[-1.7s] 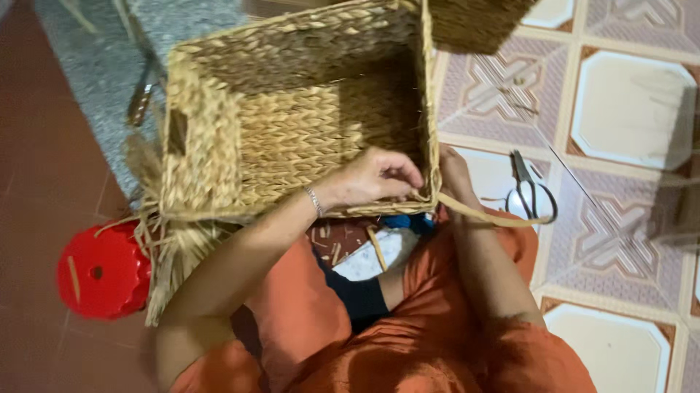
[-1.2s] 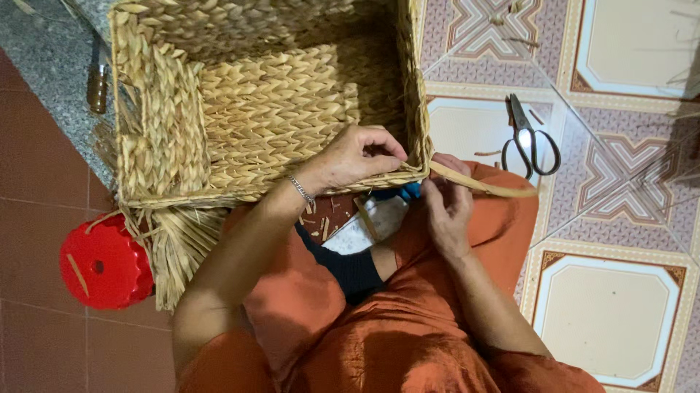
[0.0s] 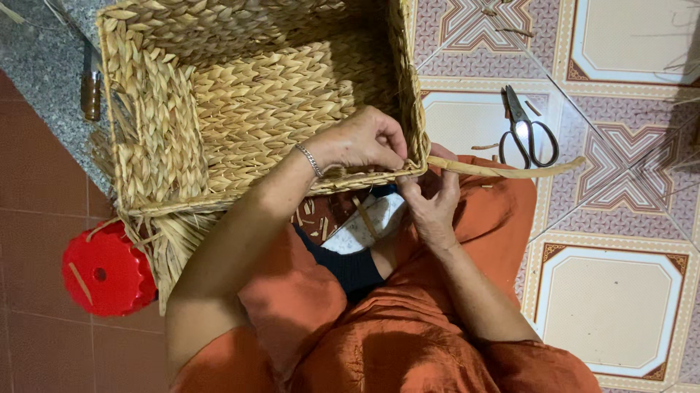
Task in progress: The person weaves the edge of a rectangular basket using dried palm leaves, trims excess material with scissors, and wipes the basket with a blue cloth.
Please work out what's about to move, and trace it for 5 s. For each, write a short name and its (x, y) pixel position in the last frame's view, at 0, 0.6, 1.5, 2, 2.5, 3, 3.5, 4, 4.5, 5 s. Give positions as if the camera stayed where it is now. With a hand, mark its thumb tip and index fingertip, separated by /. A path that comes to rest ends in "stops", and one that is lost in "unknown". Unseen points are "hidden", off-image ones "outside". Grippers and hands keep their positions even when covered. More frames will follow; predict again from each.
rectangular woven basket: (262, 96) (271, 99) (267, 96) (264, 94) (261, 92) (263, 94) (269, 89) (275, 89) (270, 89) (263, 90)
dried palm leaf strip: (498, 172) (501, 172) (494, 172) (490, 171) (490, 169) (487, 170) (516, 182) (428, 176) (411, 167) (400, 164)
left hand: (400, 166)/(399, 159) (400, 166)/(400, 165) (395, 180)/(393, 173) (394, 171)/(395, 158) (396, 168)/(400, 155) (399, 178)/(397, 161) (394, 171)/(397, 155) (391, 170)/(398, 153) (391, 167)/(394, 156) (390, 167)/(392, 156)
right hand: (403, 176)/(424, 146) (406, 174)/(424, 146) (405, 177)/(428, 149) (410, 180)/(410, 174) (402, 176)/(409, 180) (392, 191)/(395, 186) (525, 189)/(519, 166) (436, 186)/(438, 171) (414, 180)/(406, 164) (411, 181)/(404, 169)

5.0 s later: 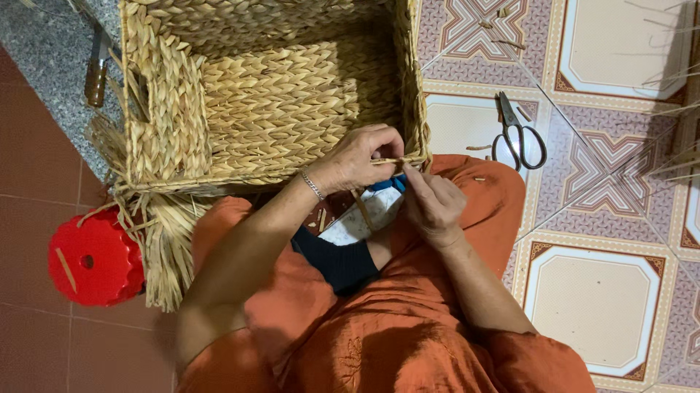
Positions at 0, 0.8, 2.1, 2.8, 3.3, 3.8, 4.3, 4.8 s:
dried palm leaf strip: (402, 163) (409, 162) (410, 174) (399, 172) (392, 161) (375, 152) (364, 151) (368, 152)
left hand: (391, 165)/(394, 155) (392, 159)/(395, 155) (396, 160)/(392, 159) (388, 156)/(389, 146) (380, 148)/(371, 144) (361, 136)/(351, 135) (336, 134)/(325, 133) (343, 132)/(342, 123)
right hand: (412, 179)/(408, 165) (414, 186)/(403, 161) (416, 183)/(424, 177) (403, 185)/(423, 180) (394, 198)/(414, 171) (400, 183)/(409, 158) (404, 184)/(411, 155) (409, 185)/(400, 149)

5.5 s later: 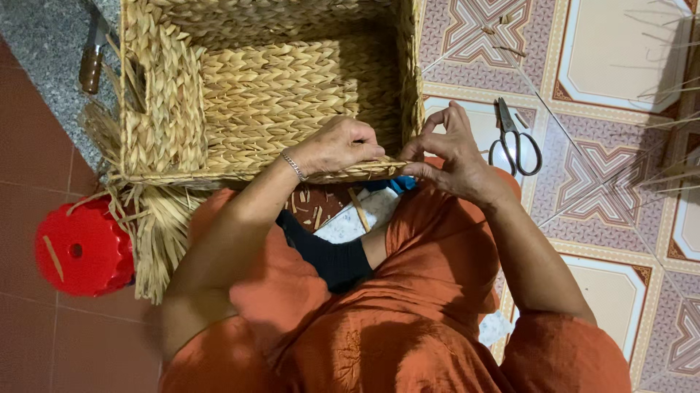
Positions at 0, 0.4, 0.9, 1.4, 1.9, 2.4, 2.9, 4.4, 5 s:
rectangular woven basket: (271, 79) (271, 81) (263, 105) (264, 108) (259, 123) stops
black scissors: (511, 136) (511, 136) (513, 130) (525, 135) (480, 180) (417, 209) (451, 205) (431, 200) (467, 210)
dried palm leaf strip: (385, 162) (378, 159) (329, 166) stops
left hand: (381, 154)/(369, 155) (371, 147)/(364, 148) (286, 161)/(282, 150) (273, 164)/(272, 154) (346, 186)/(349, 181) (357, 180)/(361, 181) (364, 179)/(373, 182) (373, 189)/(373, 196) (378, 205)/(364, 198)
right hand: (403, 179)/(406, 160) (405, 170)/(413, 151) (511, 148)/(524, 143) (516, 149)/(539, 130) (507, 178)/(476, 165) (431, 216)/(409, 194) (466, 222)/(438, 190) (425, 210)/(410, 189) (475, 236)/(445, 197)

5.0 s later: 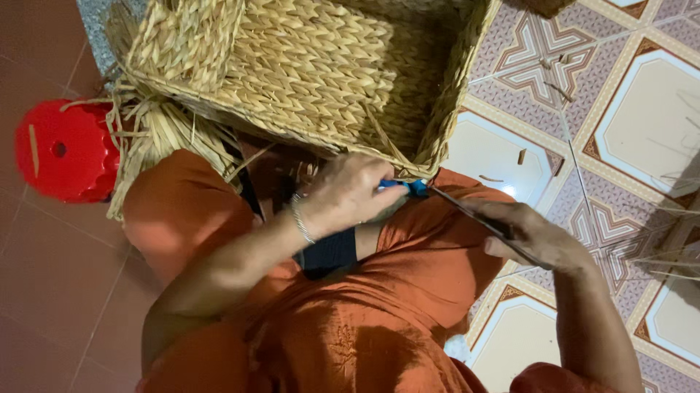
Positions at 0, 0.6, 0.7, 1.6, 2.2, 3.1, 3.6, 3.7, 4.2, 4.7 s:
black scissors: (488, 224) (462, 212) (461, 212) (452, 212) (493, 224) (476, 194) (459, 196) (459, 192) (467, 196) (489, 193)
dried palm leaf strip: (385, 138) (385, 138) (385, 138) (385, 138) (405, 154) (409, 153) (412, 158) (414, 157) (421, 162) (392, 118)
left hand: (397, 191)/(386, 179) (399, 177)/(395, 181) (399, 177)/(395, 182) (395, 181)/(390, 186) (399, 144)/(411, 134) (410, 154)/(400, 150) (412, 155)/(402, 151) (414, 155)/(403, 151) (419, 158)/(408, 154) (389, 110)/(400, 106)
right hand: (481, 251)/(461, 206) (466, 226)/(446, 218) (465, 225)/(442, 213) (435, 221)/(424, 201) (489, 267)/(474, 220) (471, 214)/(469, 167) (442, 216)/(481, 193) (441, 218)/(482, 195) (442, 219)/(483, 195) (478, 218)/(488, 174)

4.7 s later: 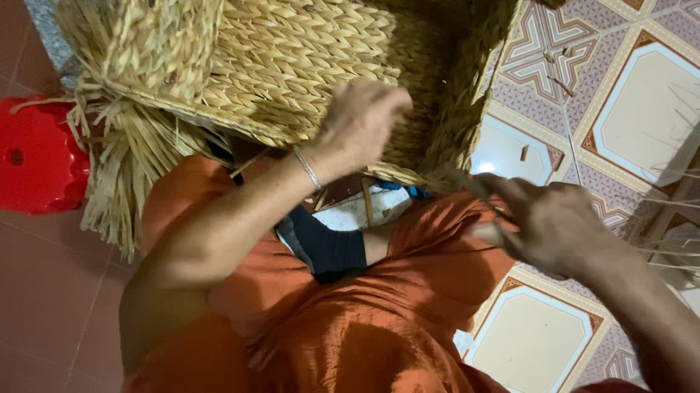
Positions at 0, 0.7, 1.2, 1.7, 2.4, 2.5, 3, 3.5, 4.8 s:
rectangular woven basket: (312, 66) (336, 46) (323, 37) (323, 37) (323, 37) (323, 37) (323, 37) (333, 39) (401, 24)
black scissors: (492, 203) (547, 203) (554, 177) (553, 141) (525, 131) (541, 121) (536, 140) (530, 141) (530, 141)
dried palm leaf strip: (389, 126) (347, 67) (347, 67) (347, 67) (347, 67) (347, 67) (347, 67) (347, 67) hidden
left hand: (386, 117)/(397, 113) (434, 194)/(419, 188) (458, 109)/(456, 107) (465, 98)/(460, 99) (461, 101)/(461, 99) (468, 94)/(452, 101) (234, 1)/outside outside/(150, 3) outside
right hand: (482, 229)/(488, 181) (531, 200)/(546, 198) (530, 195)/(558, 162) (525, 168)/(546, 110) (509, 138)/(525, 99) (521, 138)/(544, 94) (523, 149)/(541, 134) (478, 87)/(498, 63) (535, 80)/(572, 47)

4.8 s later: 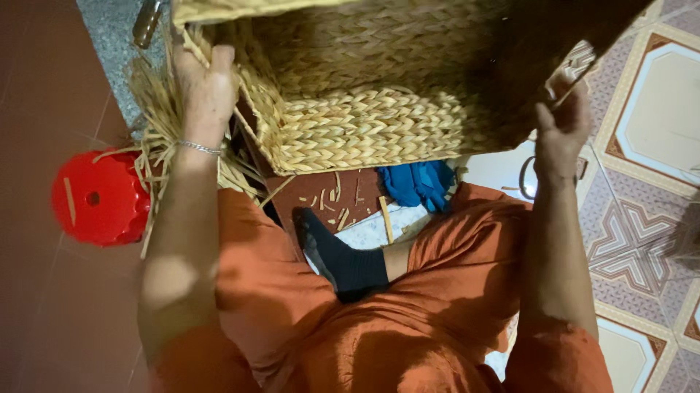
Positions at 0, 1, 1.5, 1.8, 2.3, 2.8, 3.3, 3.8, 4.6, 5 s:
rectangular woven basket: (388, 71) (374, 87) (373, 86) (370, 85) (373, 88) (380, 90) (390, 98) (391, 92) (399, 93) (401, 97)
blue cloth: (418, 183) (421, 180) (422, 189) (454, 209) (497, 149) (354, 172) (483, 154) (372, 167) (379, 174) (413, 162)
left hand: (229, 48)/(208, 33) (237, 48)/(217, 40) (239, 29)/(190, 24) (225, 25)/(185, 29) (236, 20)/(190, 30) (237, 26)/(198, 32) (246, 47)/(209, 39) (267, 78)/(244, 74) (289, 108)/(276, 96) (274, 95)/(257, 84)
right hand: (538, 104)/(567, 71) (408, 176)/(415, 155) (416, 186)/(424, 161) (467, 210)/(470, 191) (486, 155)/(526, 135) (357, 205)/(363, 161) (465, 165)/(497, 138) (381, 195)/(387, 155) (390, 200)/(397, 163) (414, 189)/(429, 154)

